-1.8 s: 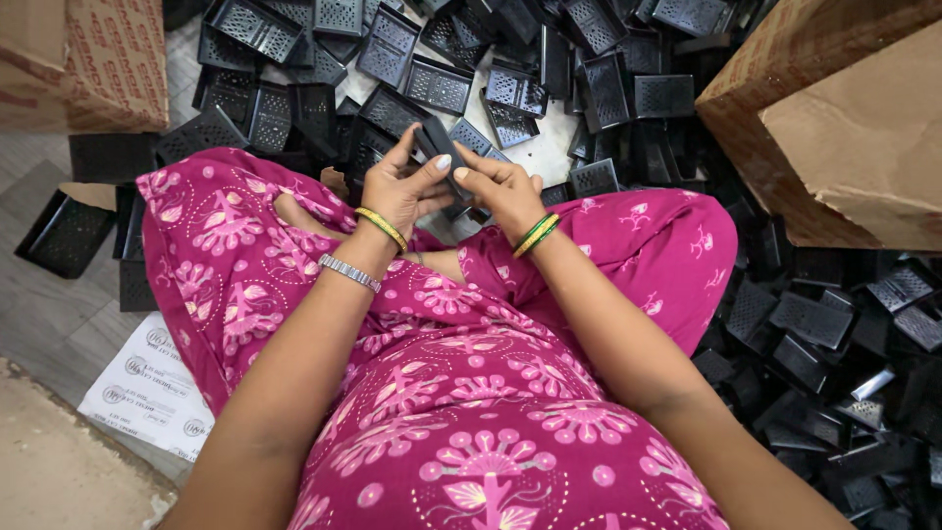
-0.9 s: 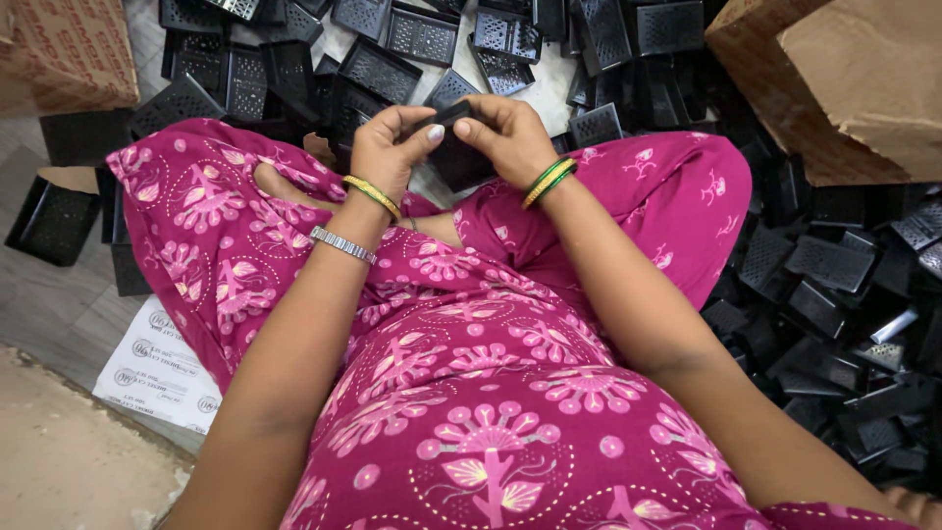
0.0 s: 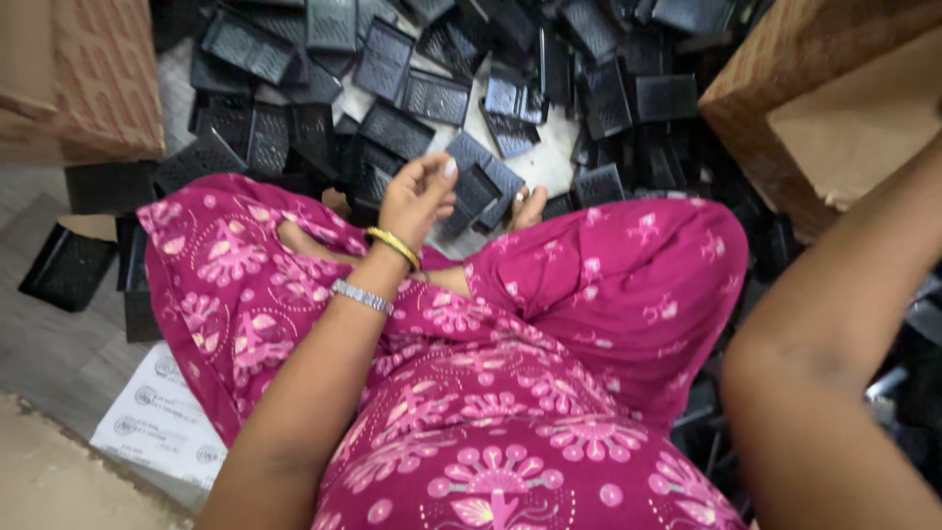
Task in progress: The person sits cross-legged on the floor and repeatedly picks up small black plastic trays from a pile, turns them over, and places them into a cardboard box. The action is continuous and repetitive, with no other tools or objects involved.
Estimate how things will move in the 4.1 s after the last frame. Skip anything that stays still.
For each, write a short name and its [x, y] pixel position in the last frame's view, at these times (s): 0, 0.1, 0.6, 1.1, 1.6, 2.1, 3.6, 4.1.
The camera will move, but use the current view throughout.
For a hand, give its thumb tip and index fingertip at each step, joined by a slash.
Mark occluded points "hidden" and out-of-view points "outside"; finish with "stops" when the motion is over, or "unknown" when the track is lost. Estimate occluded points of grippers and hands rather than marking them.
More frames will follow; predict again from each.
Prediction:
black perforated plastic tray: hidden hidden hidden [500, 105] [423, 184] [415, 171] [409, 158] [438, 169]
black plastic tray: hidden hidden [565, 51] [506, 98] [438, 179] [464, 150] [446, 151] [451, 161]
left hand: [449, 171]/[449, 162] [450, 174]/[450, 168] [450, 183]/[449, 179] [424, 156]/[427, 147] [410, 153]/[463, 166] [422, 161]/[434, 154] [423, 161]/[387, 117] [447, 177]/[428, 135]

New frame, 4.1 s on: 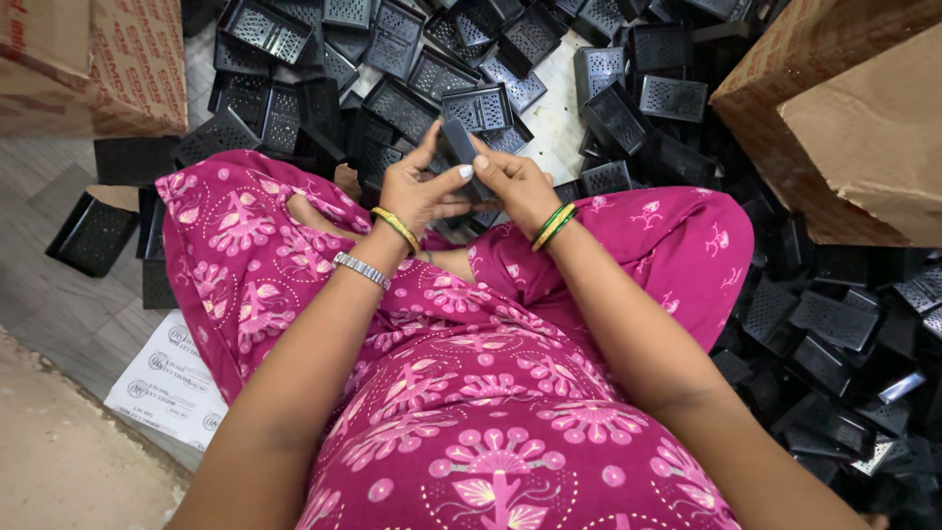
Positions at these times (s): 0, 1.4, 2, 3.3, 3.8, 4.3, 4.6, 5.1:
black perforated plastic tray: [478, 109] [478, 109] [465, 147] hidden hidden hidden hidden hidden
black plastic tray: hidden hidden hidden [541, 26] [484, 152] [463, 156] [456, 156] hidden
black plastic tray: hidden hidden hidden hidden [514, 148] [504, 138] [473, 157] hidden
left hand: [458, 167]/[441, 125] [442, 150]/[444, 147] [447, 164]/[445, 156] [455, 169]/[452, 157] [460, 160]/[456, 123] [449, 155]/[452, 123] [447, 162]/[441, 130] [393, 147]/[405, 151]

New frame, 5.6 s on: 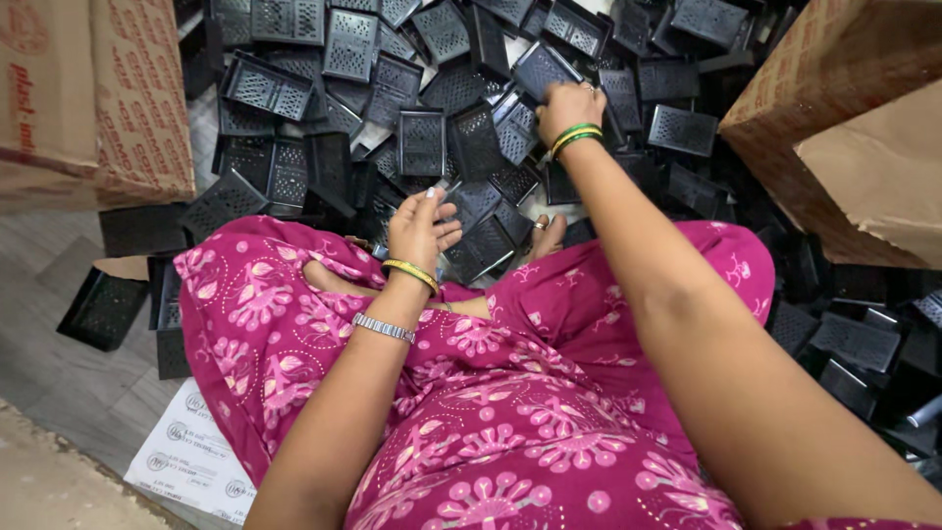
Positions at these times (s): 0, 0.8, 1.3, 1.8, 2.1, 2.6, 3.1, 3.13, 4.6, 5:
black perforated plastic tray: hidden hidden [541, 98] [404, 201] [410, 200] [438, 192] [442, 195] [442, 195] [488, 208] [496, 185]
black plastic tray: hidden hidden hidden [412, 148] [454, 112] [471, 201] [455, 190] [455, 190] [497, 203] [505, 181]
left hand: [431, 190]/[441, 192] [398, 179]/[404, 173] [422, 184]/[428, 179] [374, 194]/[367, 177] [375, 185]/[384, 157] [442, 184]/[426, 148] [449, 192]/[432, 157] [446, 190]/[429, 156] [481, 212]/[481, 200] [475, 202]/[471, 179]
right hand: [533, 107]/[543, 91] [520, 125]/[520, 106] [536, 124]/[541, 123] [433, 153]/[421, 138] [465, 138]/[472, 132] [479, 202]/[475, 181] [475, 203]/[467, 177] [475, 201]/[467, 176] [494, 209]/[491, 185] [526, 179]/[528, 159]

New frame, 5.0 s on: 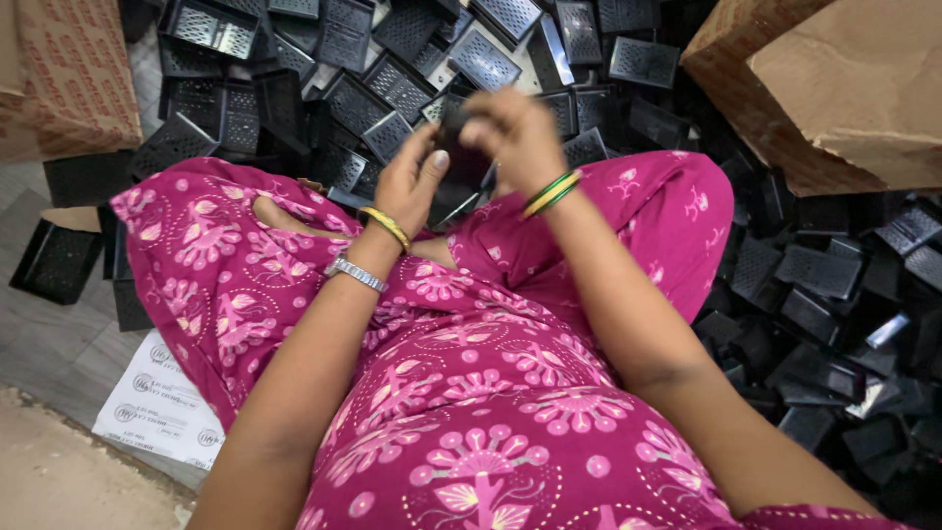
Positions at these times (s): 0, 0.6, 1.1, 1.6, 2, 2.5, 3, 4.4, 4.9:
black perforated plastic tray: [553, 115] [553, 115] [552, 126] [398, 162] hidden hidden hidden hidden hidden
black perforated plastic tray: [506, 13] [506, 13] [506, 13] [506, 13] [506, 13] [508, 19] [503, 25] [441, 150] [455, 175]
left hand: [438, 152]/[435, 129] [402, 132]/[414, 134] [414, 148]/[420, 146] [404, 158]/[408, 152] [414, 166]/[411, 151] [434, 171]/[434, 165] [430, 173]/[427, 163] [432, 162]/[397, 110] [451, 179]/[429, 125]
right hand: [488, 124]/[489, 103] outside [542, 106]/[542, 98] [416, 187]/[417, 160] [462, 54]/outside [517, 73]/[535, 10] [502, 66]/outside [435, 192]/[441, 114] [448, 143]/[435, 138]

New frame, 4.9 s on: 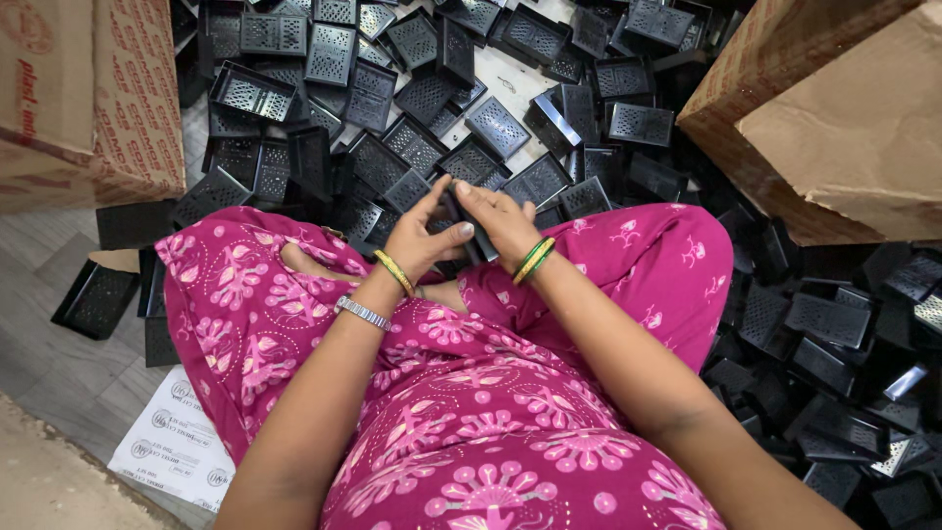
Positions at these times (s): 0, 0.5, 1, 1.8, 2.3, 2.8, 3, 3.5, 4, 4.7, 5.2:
black perforated plastic tray: [468, 224] [443, 210] [447, 210] [470, 219] hidden hidden hidden hidden hidden hidden hidden
black perforated plastic tray: [474, 162] [474, 162] [474, 162] [474, 162] [474, 162] [474, 162] [468, 163] [436, 186] hidden hidden hidden
black plastic tray: [555, 124] [555, 124] [555, 124] [555, 124] [555, 124] [555, 124] [555, 124] [555, 124] [537, 108] hidden hidden
black plastic tray: hidden hidden hidden hidden hidden hidden hidden hidden hidden [592, 95] [435, 142]
left hand: [464, 227]/[445, 178] [436, 197]/[426, 170] [440, 201]/[432, 176] [465, 225]/[465, 202] [433, 194]/[428, 177] [415, 187]/[418, 184] [415, 195]/[418, 191] [427, 204]/[431, 206] [414, 203]/[426, 206] [412, 213]/[418, 216] [404, 210]/[408, 212]
right hand: [463, 195]/[450, 189] [459, 204]/[454, 182] [456, 201]/[447, 185] [482, 193]/[480, 182] [821, 51]/[880, 28] [573, 102]/[574, 86] [485, 183]/[475, 165] [433, 242]/[439, 174] [526, 141]/[564, 99] [575, 132]/[622, 81] [429, 158]/[452, 134]

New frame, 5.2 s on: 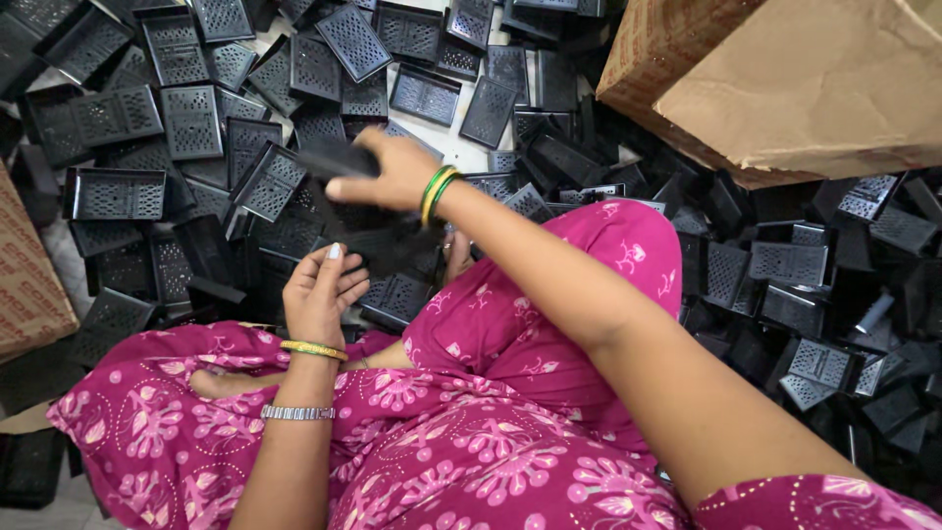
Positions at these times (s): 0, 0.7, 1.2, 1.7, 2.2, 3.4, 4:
black plastic tray with lid: hidden [456, 106] [369, 213] [359, 222] stops
left hand: [333, 253]/[341, 250] [343, 253]/[349, 250] [356, 234]/[373, 225] [332, 223]/[349, 208] [360, 238]/[329, 194] [345, 234]/[308, 197] [343, 234]/[305, 197]
right hand: [341, 194]/[363, 156] [455, 142]/[478, 86] [362, 220]/[353, 211] [359, 263]/[364, 202] [378, 237]/[368, 191] [380, 228]/[369, 197] [377, 225]/[366, 205]

